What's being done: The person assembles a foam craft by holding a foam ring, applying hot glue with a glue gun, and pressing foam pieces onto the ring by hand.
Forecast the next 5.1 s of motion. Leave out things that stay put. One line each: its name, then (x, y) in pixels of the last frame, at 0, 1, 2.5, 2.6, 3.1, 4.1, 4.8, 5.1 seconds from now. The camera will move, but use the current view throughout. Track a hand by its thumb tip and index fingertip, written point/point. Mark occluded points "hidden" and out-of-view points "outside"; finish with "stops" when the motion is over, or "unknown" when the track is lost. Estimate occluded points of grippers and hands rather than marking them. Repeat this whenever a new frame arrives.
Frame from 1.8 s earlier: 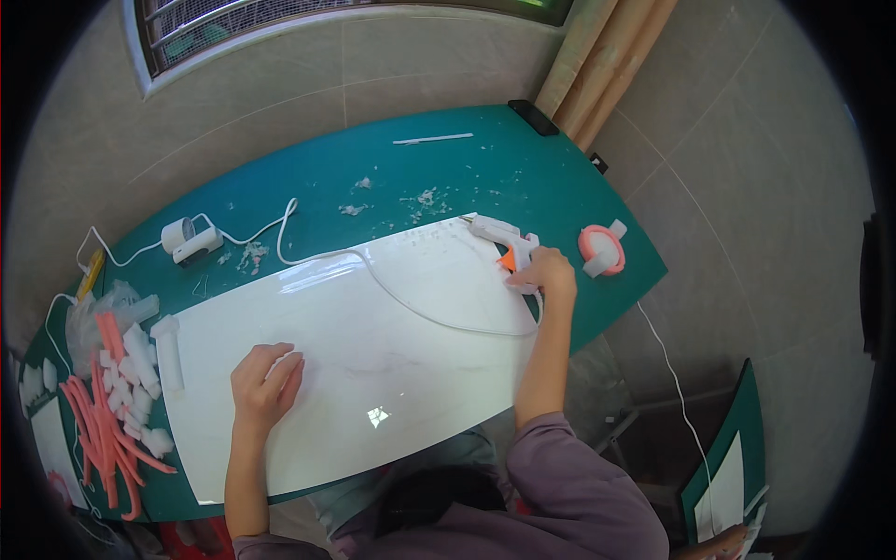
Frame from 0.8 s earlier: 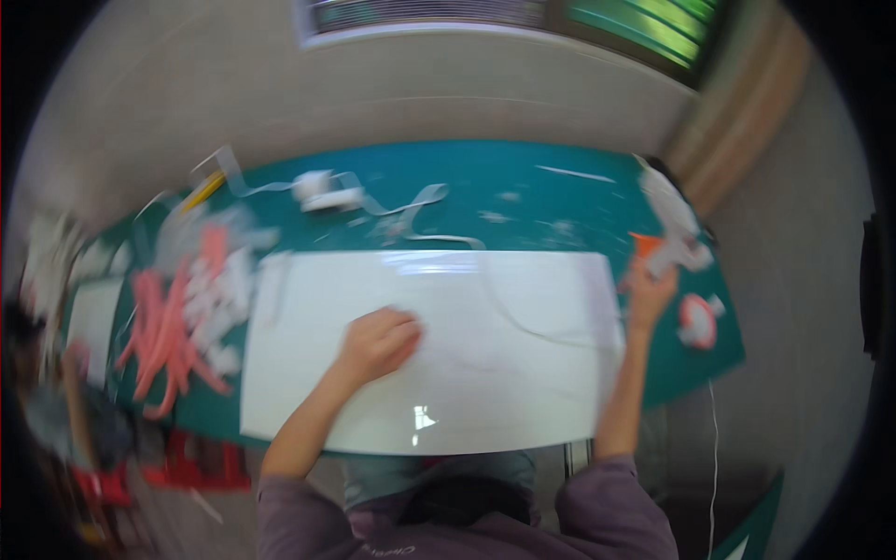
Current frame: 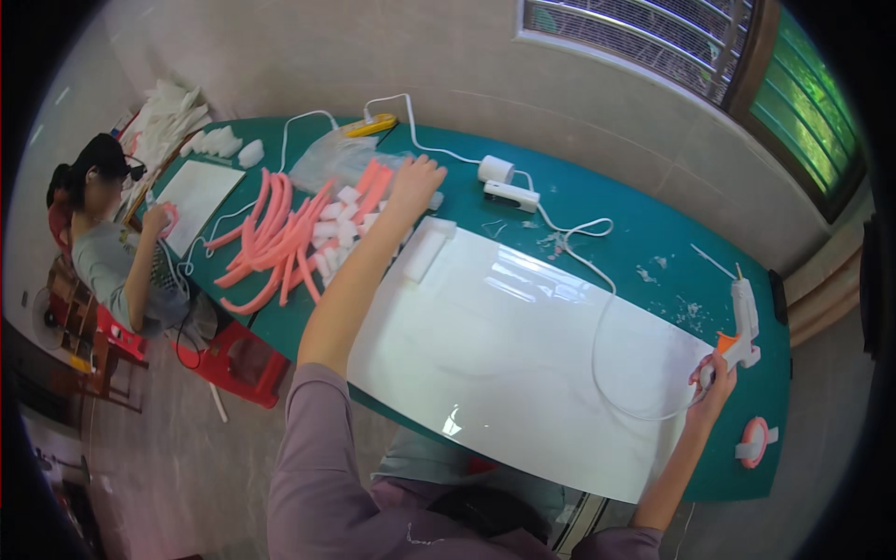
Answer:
white hot glue gun: (743, 325) hidden (656, 344) (658, 344) (654, 343) (653, 346) (650, 368) (650, 368)
bunch of translucent glue sticks: hidden hidden hidden hidden hidden (409, 161) (421, 161) (452, 169)
left hand: (423, 187)/(437, 179) (409, 197)/(421, 187) (417, 202)/(430, 190) (420, 201)/(430, 189) (432, 180)/(424, 167) (431, 142)/(432, 142) (440, 144)/(432, 117) (459, 154)/(440, 119)

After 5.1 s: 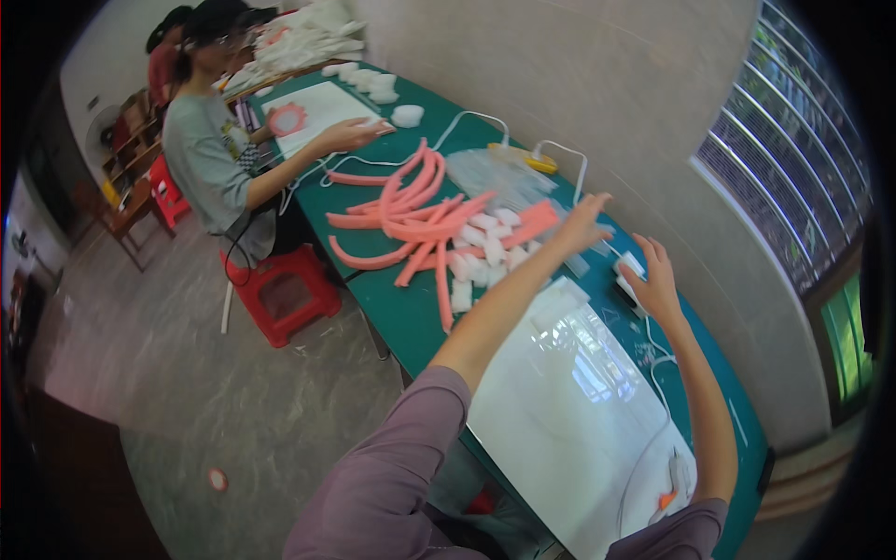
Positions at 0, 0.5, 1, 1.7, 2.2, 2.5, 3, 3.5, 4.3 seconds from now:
bunch of translucent glue sticks: (594, 244) (570, 231) (579, 225) (655, 217) (732, 220) (744, 295) (629, 251) (360, 169) hidden
bunch of translucent glue sticks: hidden hidden hidden hidden hidden hidden hidden (569, 273) (554, 258)
left hand: (604, 234)/(606, 196) (587, 228)/(594, 198) (577, 242)/(573, 221) (554, 239)/(554, 217) (588, 286)/(580, 265) (584, 282)/(578, 263) (595, 207)/(626, 227) (364, 152)/(378, 152) (508, 235)/(513, 238)
right hand: (629, 264)/(637, 241) (581, 225)/(579, 216) (613, 228)/(607, 219) (729, 218)/(723, 205) (763, 313)/(756, 300) (747, 399)/(741, 384) (672, 340)/(662, 326) (589, 341)/(582, 326) (586, 302)/(587, 284)

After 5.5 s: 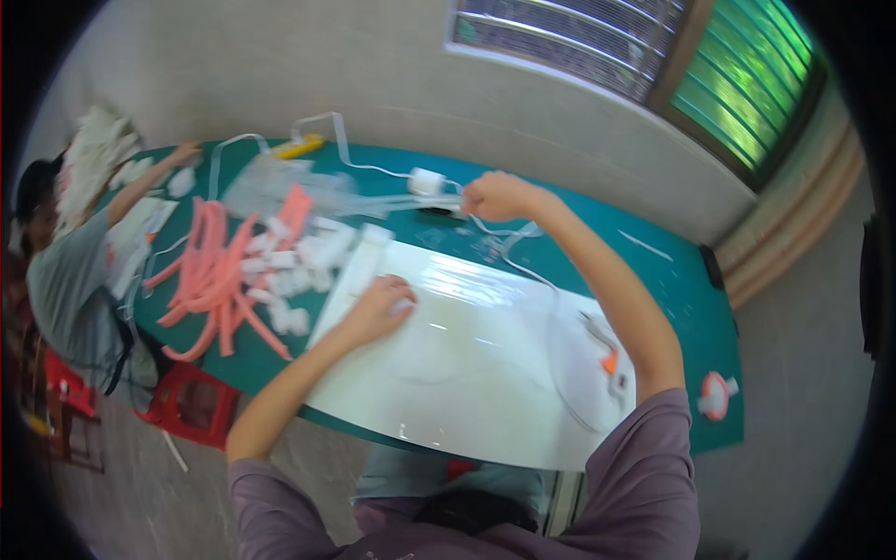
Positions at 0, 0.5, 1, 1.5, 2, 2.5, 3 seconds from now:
bunch of translucent glue sticks: (409, 203) (627, 281) (611, 284) (609, 276) (608, 275) (600, 273) (600, 277)
left hand: (408, 312)/(411, 305) (407, 304)/(410, 295) (411, 320)/(418, 312) (444, 352)/(449, 348) (427, 378)/(432, 376) (420, 382)/(427, 375) (431, 381)/(442, 377)
right hand: (472, 214)/(474, 208) (679, 293)/(683, 294) (664, 302)/(661, 283) (646, 313)/(632, 274) (637, 308)/(632, 278) (628, 294)/(623, 278) (627, 292)/(621, 282)

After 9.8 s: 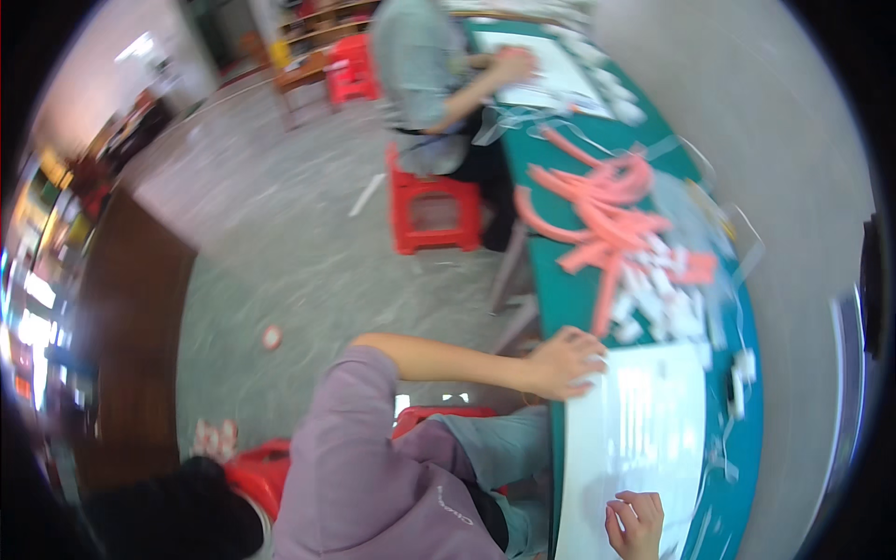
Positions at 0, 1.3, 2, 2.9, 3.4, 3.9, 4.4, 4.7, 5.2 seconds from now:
pink foam ring: (515, 64) (515, 64) (515, 64) (515, 64) (515, 64) (515, 64) (515, 64) (572, 191) (575, 216)
left hand: (587, 387)/(600, 372) outside outside (653, 467)/(686, 449) (647, 464)/(679, 444) (665, 430)/(685, 431) (633, 257)/(647, 190) (622, 259)/(634, 204) (621, 293)/(650, 243)
right hand: (609, 510)/(612, 504) (449, 522)/(451, 501) (452, 531)/(454, 517) (458, 534)/(462, 533) (463, 533)/(465, 533) (469, 538)/(471, 534) (473, 533)/(477, 527) stops

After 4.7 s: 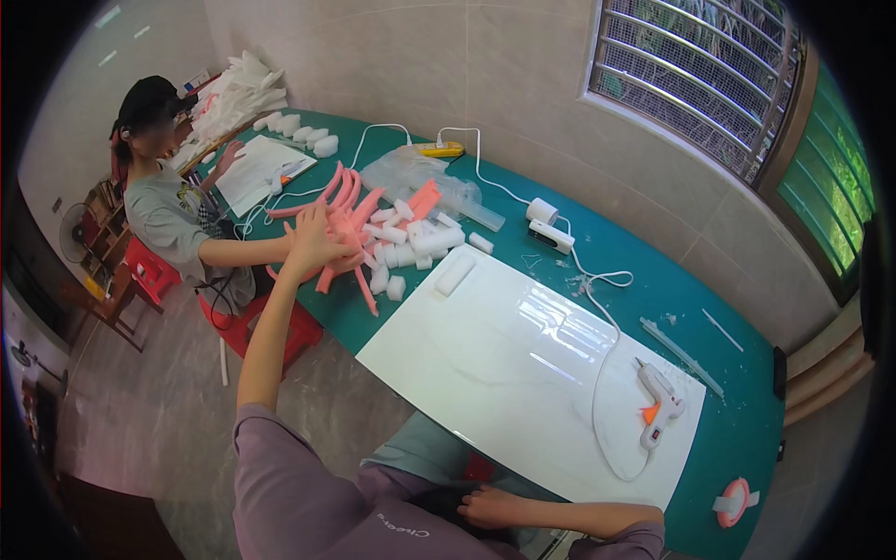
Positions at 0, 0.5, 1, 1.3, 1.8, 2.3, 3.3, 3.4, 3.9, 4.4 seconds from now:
white hot glue gun: (662, 396) (662, 396) (662, 396) (662, 396) (662, 396) (662, 396) (703, 327) (700, 338) (620, 371) (614, 366)
pink foam ring: (333, 238) (350, 256) (495, 347) (504, 353) (492, 353) (495, 350) (553, 310) (554, 313) stops
left hand: (350, 253)/(331, 213) (361, 273)/(349, 226) (478, 380)/(493, 329) (482, 390)/(499, 341) (485, 397)/(492, 347) (494, 393)/(499, 340) (561, 350)/(558, 292) stops
right hand: (471, 517)/(469, 512) (474, 514)/(472, 507) (470, 513)/(469, 507) (470, 514)/(469, 508) (504, 399)/(510, 392) (504, 376)/(506, 378) (671, 371)/(675, 349) (668, 382)/(664, 353) (594, 408)/(593, 387) (592, 405)/(596, 392)

